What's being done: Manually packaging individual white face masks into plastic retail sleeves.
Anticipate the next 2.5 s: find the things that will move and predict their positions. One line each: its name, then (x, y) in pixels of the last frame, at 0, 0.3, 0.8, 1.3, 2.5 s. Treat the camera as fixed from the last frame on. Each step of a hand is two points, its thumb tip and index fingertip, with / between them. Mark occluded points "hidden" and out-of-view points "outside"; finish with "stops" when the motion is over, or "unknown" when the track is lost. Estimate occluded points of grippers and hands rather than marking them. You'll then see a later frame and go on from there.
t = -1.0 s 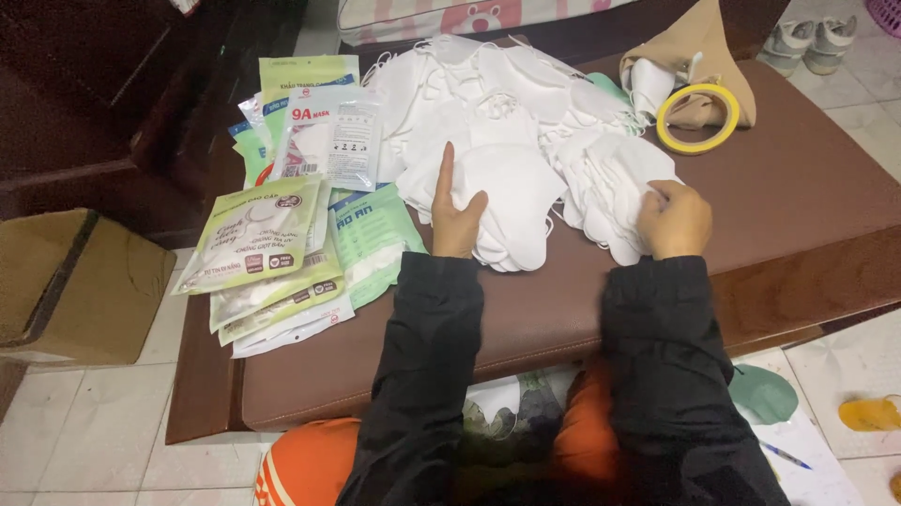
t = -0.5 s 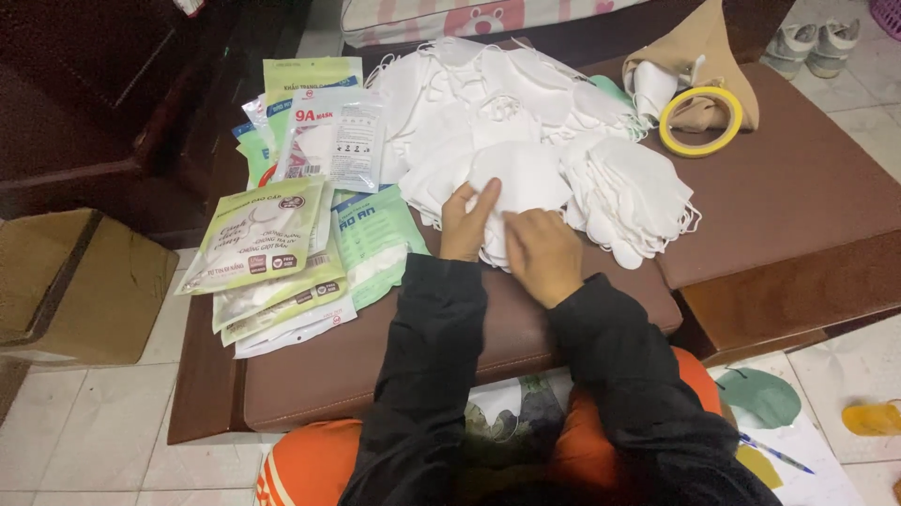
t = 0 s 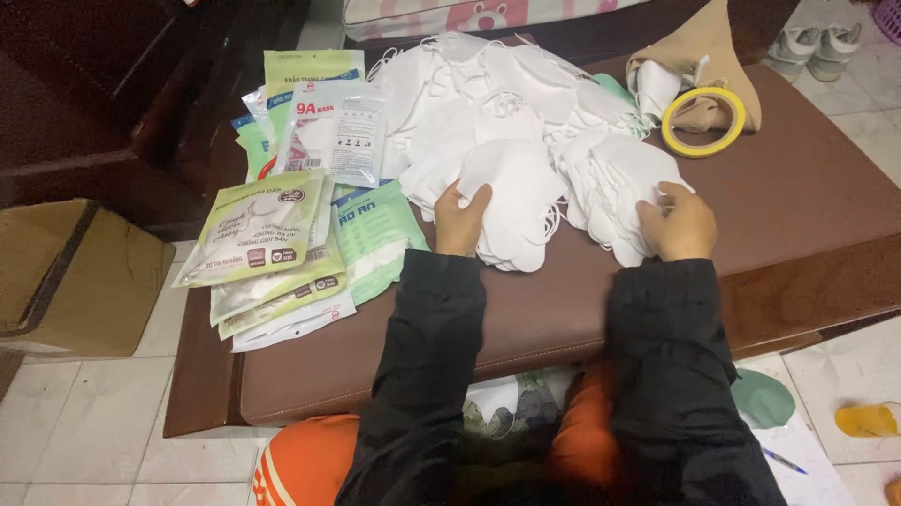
stack of white face masks: (510, 214) (510, 215) (507, 218) (546, 220) (512, 237)
white face mask: (642, 176) (661, 154) (509, 192) hidden hidden
left hand: (489, 186)/(475, 176) (488, 186)/(475, 177) (488, 182)/(459, 154) (480, 266)/(508, 197) (528, 232)/(519, 208)
right hand: (643, 209)/(661, 188) (655, 182)/(659, 170) (583, 211)/(564, 178) (561, 244)/(587, 193) (545, 250)/(544, 231)

